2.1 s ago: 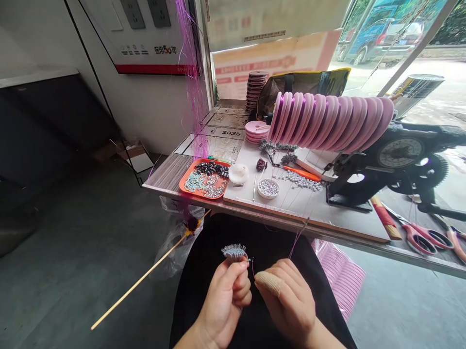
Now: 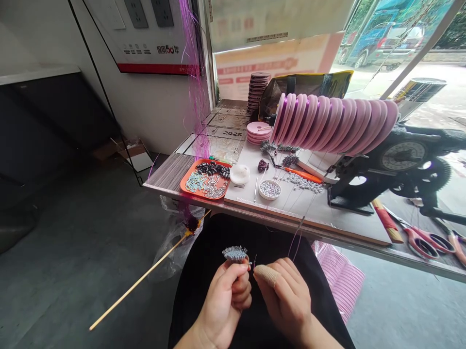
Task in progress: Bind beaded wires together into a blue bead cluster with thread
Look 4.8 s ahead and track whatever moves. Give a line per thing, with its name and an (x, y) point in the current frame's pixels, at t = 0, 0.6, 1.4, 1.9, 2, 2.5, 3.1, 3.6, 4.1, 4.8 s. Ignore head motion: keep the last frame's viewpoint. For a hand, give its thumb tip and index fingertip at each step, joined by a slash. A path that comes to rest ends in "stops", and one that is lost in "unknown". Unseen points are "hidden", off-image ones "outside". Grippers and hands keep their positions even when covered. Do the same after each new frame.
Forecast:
blue beaded wire cluster: (235, 255) (236, 260) (233, 246) (227, 247) (226, 245) (186, 221) (227, 249) (230, 250) (227, 250) (220, 238)
thin purple thread: (293, 244) (294, 243) (294, 239) (297, 240) (293, 238) (299, 241) (285, 230) (282, 229) (294, 231) (293, 233)
left hand: (248, 265)/(246, 267) (252, 265)/(247, 268) (240, 256)/(246, 253) (235, 251)/(239, 246) (234, 251)/(238, 246) (197, 225)/(199, 224) (243, 253)/(234, 268) (244, 257)/(235, 264) (243, 256)/(237, 260) (230, 245)/(234, 241)
right hand: (262, 274)/(255, 277) (268, 270)/(260, 265) (265, 264)/(259, 259) (254, 263)/(253, 273) (253, 266)/(255, 283) (265, 274)/(260, 285) (260, 269)/(246, 271) (259, 265)/(247, 269) (266, 259)/(256, 259) (252, 262)/(248, 262)

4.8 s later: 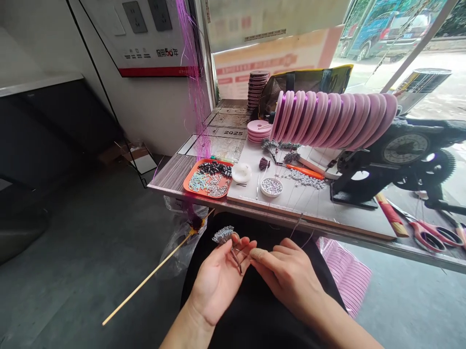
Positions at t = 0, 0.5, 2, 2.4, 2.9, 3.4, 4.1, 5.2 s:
blue beaded wire cluster: (224, 236) (224, 238) (218, 235) (220, 240) (218, 256) (225, 245) (235, 228) (220, 249)
left hand: (233, 242)/(237, 237) (235, 244)/(236, 239) (237, 236)/(234, 229) (246, 239)/(245, 237) (248, 265)/(237, 264) unknown
right hand: (255, 257)/(251, 258) (253, 257)/(256, 270) (262, 248)/(257, 257) (261, 249)/(256, 261) (284, 252)/(264, 248) (321, 213)/(297, 208) (300, 237)/(279, 229) (264, 255)/(254, 254)

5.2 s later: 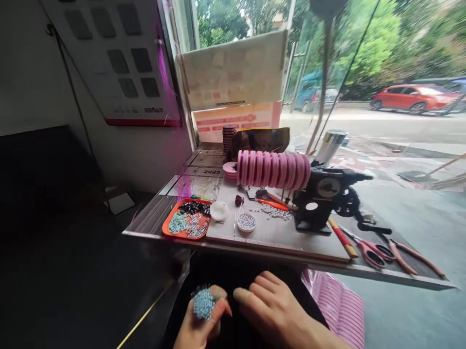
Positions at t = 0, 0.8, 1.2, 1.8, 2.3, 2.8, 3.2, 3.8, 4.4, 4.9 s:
blue beaded wire cluster: (203, 303) (213, 295) (212, 294) (212, 295) (211, 294) (213, 297) (212, 299) (166, 276) (211, 287) (216, 292)
left hand: (223, 301)/(223, 315) (224, 297)/(221, 313) (226, 297)/(220, 313) (226, 296)/(222, 308) (225, 298)/(221, 313) (227, 299)/(225, 306) (230, 300)/(226, 302) (192, 274)/(189, 278) (223, 291)/(214, 308) (230, 297)/(225, 302)
right hand: (245, 303)/(237, 304) (240, 306)/(236, 313) (238, 320)/(232, 329) (238, 320)/(232, 331) (236, 320)/(231, 330) (243, 309)/(235, 305) (248, 310)/(239, 285) (242, 315)/(251, 342) (243, 304)/(233, 309) (245, 304)/(236, 316)

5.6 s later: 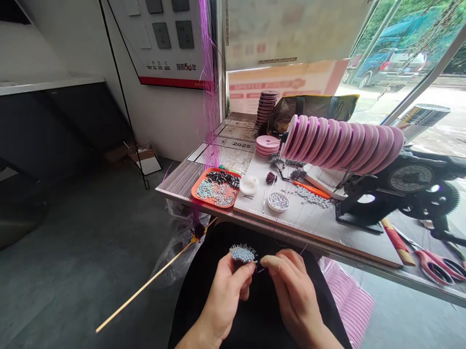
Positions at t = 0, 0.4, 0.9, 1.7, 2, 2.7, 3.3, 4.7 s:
blue beaded wire cluster: (242, 254) (241, 255) (244, 256) (244, 257) (244, 257) (241, 259) (230, 245) (228, 252)
left hand: (256, 262)/(248, 267) (255, 261)/(245, 267) (258, 262)/(248, 268) (257, 263)/(248, 270) (256, 263)/(247, 271) (253, 260)/(251, 264) (244, 249)/(246, 248) (256, 249)/(259, 254)
right hand: (275, 268)/(262, 268) (278, 263)/(266, 256) (276, 273)/(263, 270) (275, 275)/(263, 271) (274, 273)/(262, 269) (276, 265)/(263, 256) (256, 271)/(254, 272) (274, 264)/(265, 272)

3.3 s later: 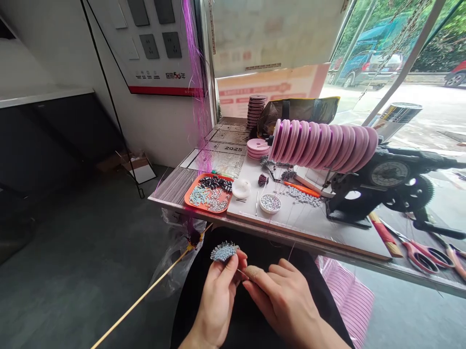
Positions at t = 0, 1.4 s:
left hand: (237, 256)/(240, 254) (248, 255)/(252, 259)
right hand: (250, 277)/(250, 278) (267, 269)/(260, 277)

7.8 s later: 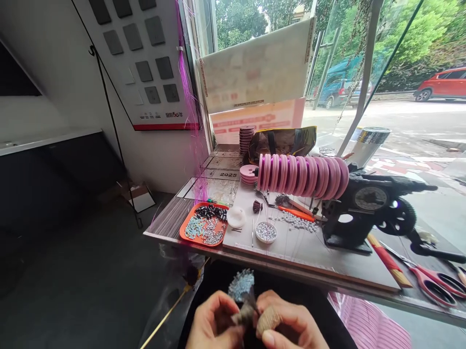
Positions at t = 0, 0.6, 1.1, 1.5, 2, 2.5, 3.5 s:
blue beaded wire cluster: (242, 288) (250, 259) (207, 229) (227, 290) (240, 307) (224, 296) (227, 290)
left hand: (242, 302)/(230, 299) (245, 271)/(247, 261) (220, 238)/(218, 240) (239, 305)/(243, 301) (251, 320)/(265, 312) (237, 312)/(244, 297) (239, 300)/(251, 286)
right hand: (269, 332)/(263, 343) (254, 297)/(252, 309) (249, 273)/(249, 281) (249, 290)/(252, 310) (272, 315)/(272, 327) (247, 239)/(250, 246) (273, 328)/(262, 325)

